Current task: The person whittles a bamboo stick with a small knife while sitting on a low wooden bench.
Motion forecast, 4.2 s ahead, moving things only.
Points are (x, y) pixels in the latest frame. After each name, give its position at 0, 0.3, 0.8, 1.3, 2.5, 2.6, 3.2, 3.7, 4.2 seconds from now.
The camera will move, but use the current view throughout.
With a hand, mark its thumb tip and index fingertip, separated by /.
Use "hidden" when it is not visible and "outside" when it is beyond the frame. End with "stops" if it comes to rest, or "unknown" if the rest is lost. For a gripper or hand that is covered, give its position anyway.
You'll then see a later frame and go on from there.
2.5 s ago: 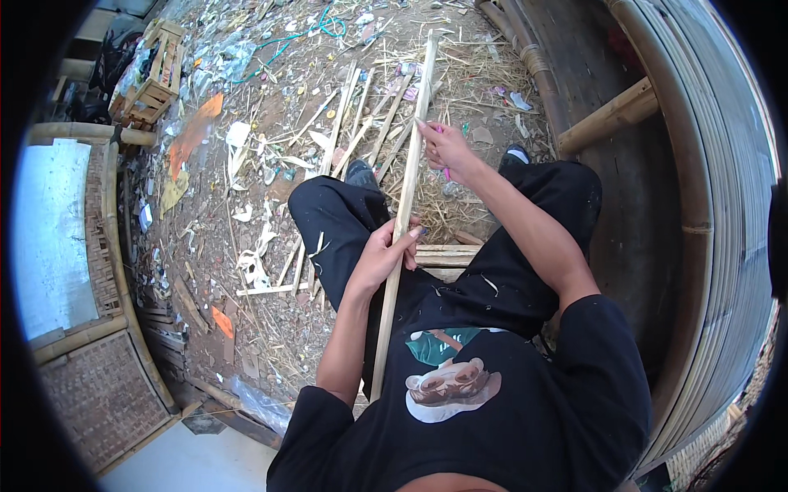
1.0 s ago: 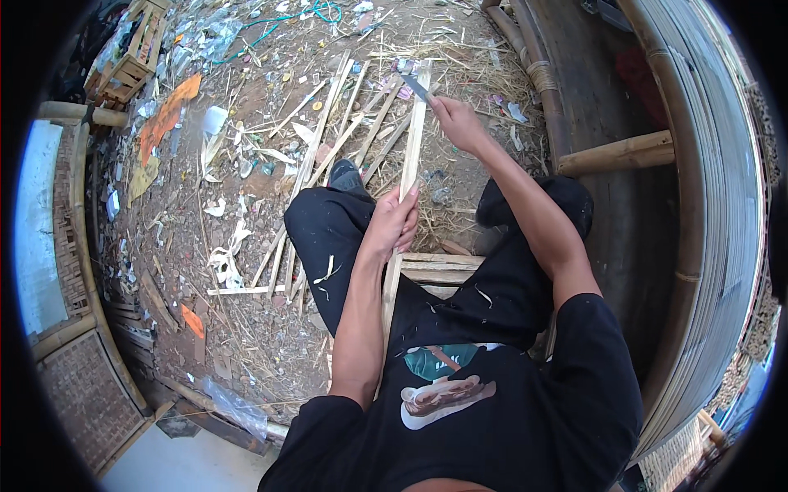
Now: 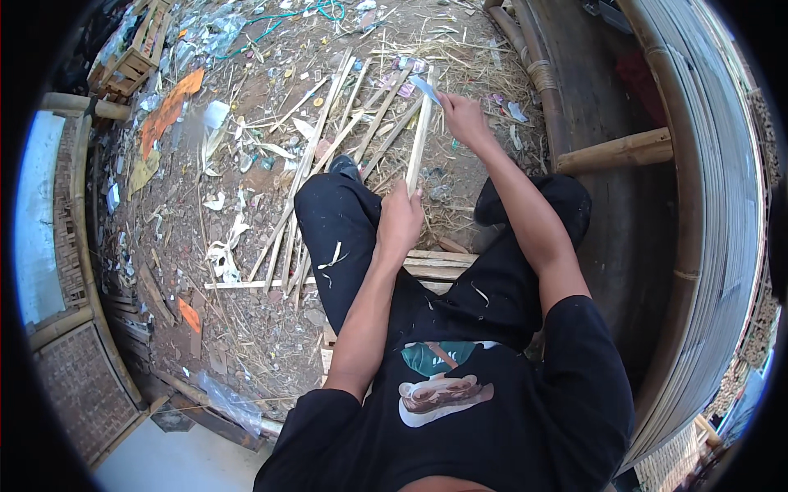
long pale bamboo strip: (409, 191) (411, 193) (403, 192) (404, 198) (401, 219) (402, 220) (402, 211) (411, 209) (407, 218)
small knife with pink handle: (438, 100) (433, 108) (421, 133) (437, 122) (461, 85) (463, 84) (463, 91) (458, 80) (443, 91)
left hand: (417, 187)/(408, 193) (416, 191)/(408, 195) (410, 191)/(402, 196) (413, 188)/(405, 191) (405, 228)/(390, 232) (404, 228)/(392, 233) (406, 229)/(402, 231) (424, 221)/(416, 237) (423, 222)/(413, 243)
right hand: (438, 93)/(442, 101) (433, 102)/(436, 111) (425, 131)/(427, 140) (421, 117)/(426, 129) (452, 95)/(456, 91) (454, 91)/(461, 89) (458, 97)/(465, 100) (452, 84)/(456, 90) (448, 100)/(447, 99)

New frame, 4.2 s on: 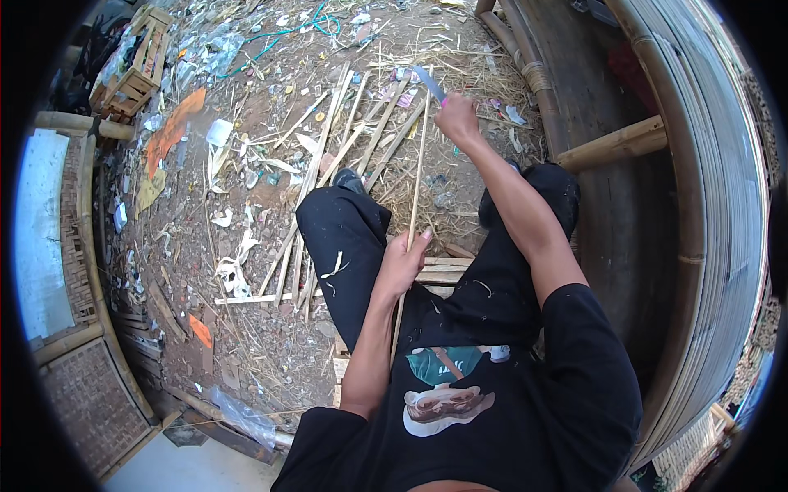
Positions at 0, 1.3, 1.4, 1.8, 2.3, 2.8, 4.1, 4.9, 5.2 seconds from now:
long pale bamboo strip: (412, 224) (414, 222) (413, 223) (415, 218) (428, 219) (412, 218) (414, 223) (422, 215) (422, 214)
small knife with pink handle: (441, 98) (442, 113) (440, 114) (449, 113) (462, 93) (435, 158) (433, 111) (453, 100) (448, 95)
left hand: (428, 227)/(419, 249) (432, 237)/(415, 248) (431, 237)/(412, 248) (435, 228)/(418, 244) (443, 237)/(426, 252) (426, 223)/(416, 245) (420, 225)/(414, 245) (427, 222)/(424, 244) (427, 221)/(423, 247)
right hand: (446, 107)/(445, 106) (446, 121)/(445, 119) (443, 125)/(442, 123) (451, 121)/(451, 121) (470, 91)/(471, 94) (442, 149)/(446, 149) (437, 105)/(437, 117) (451, 94)/(451, 108) (450, 87)/(453, 99)

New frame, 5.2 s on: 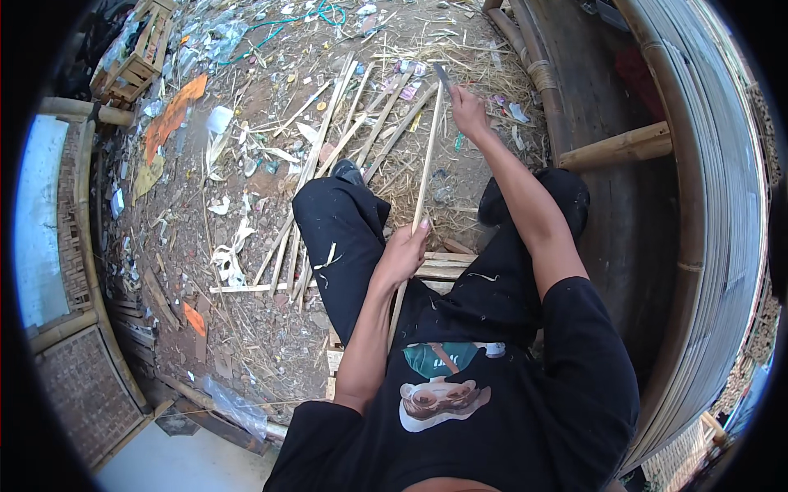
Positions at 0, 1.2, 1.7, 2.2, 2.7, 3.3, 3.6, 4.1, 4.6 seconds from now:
small knife with pink handle: (451, 90) (456, 89) (442, 97) (449, 101) (449, 99) (443, 99) (432, 119) (447, 95) (433, 124)
right hand: (452, 82)/(455, 94) (456, 82)/(456, 90) (444, 92)/(448, 104) (447, 100)/(451, 117) (450, 92)/(453, 107) (445, 96)/(448, 106) (435, 115)/(442, 124) (449, 89)/(450, 95) (433, 122)/(439, 133)

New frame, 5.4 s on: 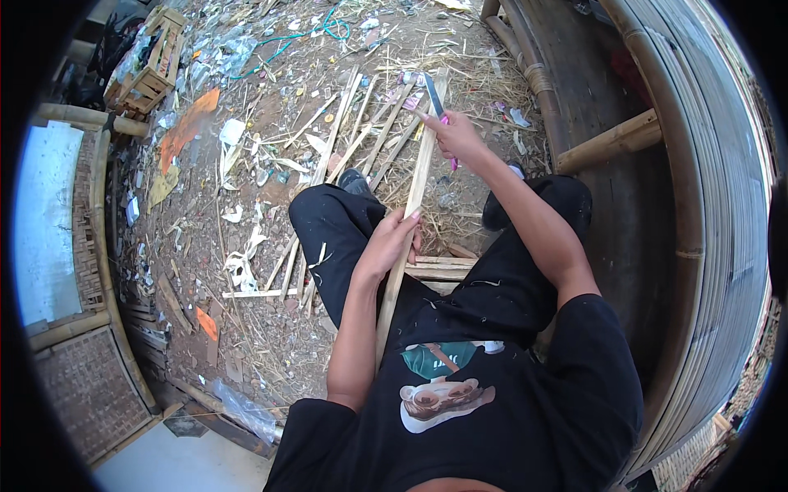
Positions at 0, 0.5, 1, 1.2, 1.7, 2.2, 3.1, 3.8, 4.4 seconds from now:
small knife with pink handle: (442, 117) (440, 109) (430, 122) (425, 136) (430, 125) (427, 125) (441, 110) (432, 141) (446, 115)
left hand: (416, 207)/(424, 224) (407, 192)/(416, 213) (405, 190)/(413, 212) (416, 193)/(416, 211) (419, 197)/(407, 207) (332, 188)/(363, 232) (423, 198)/(422, 215) (424, 200)/(421, 213) (423, 189)/(425, 206)
right hand: (424, 110)/(435, 124) (442, 106)/(448, 117) (431, 120)/(437, 127) (427, 136)/(434, 144) (433, 123)/(439, 133) (429, 122)/(437, 134) (444, 107)/(450, 115) (433, 136)/(438, 144) (426, 116)/(438, 124)

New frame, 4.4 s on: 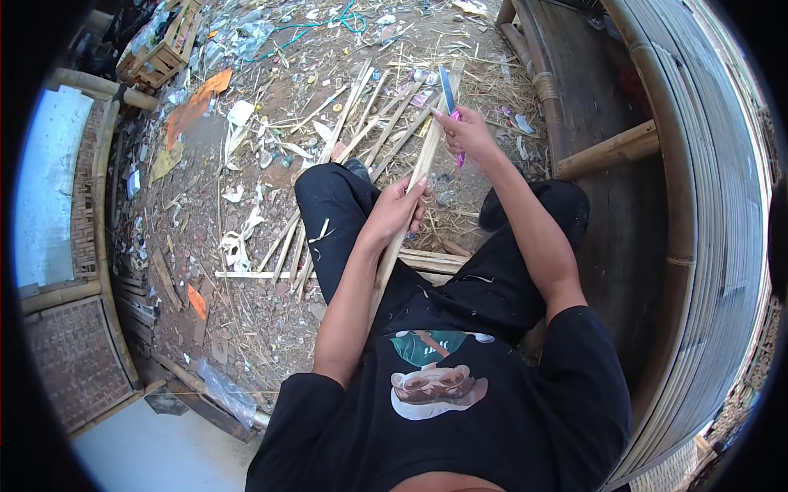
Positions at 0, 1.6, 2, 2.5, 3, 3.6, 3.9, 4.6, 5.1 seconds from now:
small knife with pink handle: (453, 111) (441, 118) (472, 91) (472, 89) (461, 100) (459, 109) (464, 96) (458, 112) (471, 102)
left hand: (425, 180)/(425, 196) (413, 201)/(414, 220) stops
right hand: (434, 110)/(444, 119) (444, 112)/(450, 126) (471, 93)/(468, 111) (472, 86)/(472, 100) (461, 101)/(464, 119) (458, 111)/(459, 125) (466, 92)/(469, 102) (458, 112)/(461, 125) (471, 98)/(473, 110)

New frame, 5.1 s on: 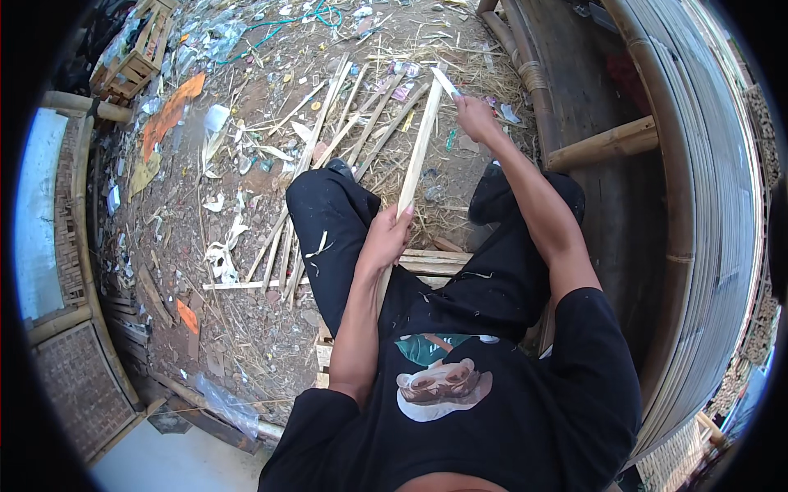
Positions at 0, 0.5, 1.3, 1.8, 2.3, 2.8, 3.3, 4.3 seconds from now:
long pale bamboo strip: (406, 199) (398, 199) (402, 197) (402, 196) (401, 200) (401, 199) (410, 192) (390, 200)
small knife with pink handle: (456, 96) (424, 143) (445, 130) (444, 119) (443, 129) (446, 118) (461, 87) (416, 161)
left hand: (412, 203)/(409, 222) (405, 201)/(404, 221) (404, 199)/(404, 220) (420, 207)/(413, 215) (426, 216)/(405, 221) (422, 211)/(408, 218) (410, 218)/(407, 235) (411, 222)/(395, 231)
right hand: (456, 92)/(458, 104) (430, 141)/(440, 157) (443, 130)/(446, 147) (446, 117)/(448, 132) (444, 125)/(447, 137) (447, 120)/(443, 139) (438, 88)/(446, 99) (420, 159)/(424, 166)

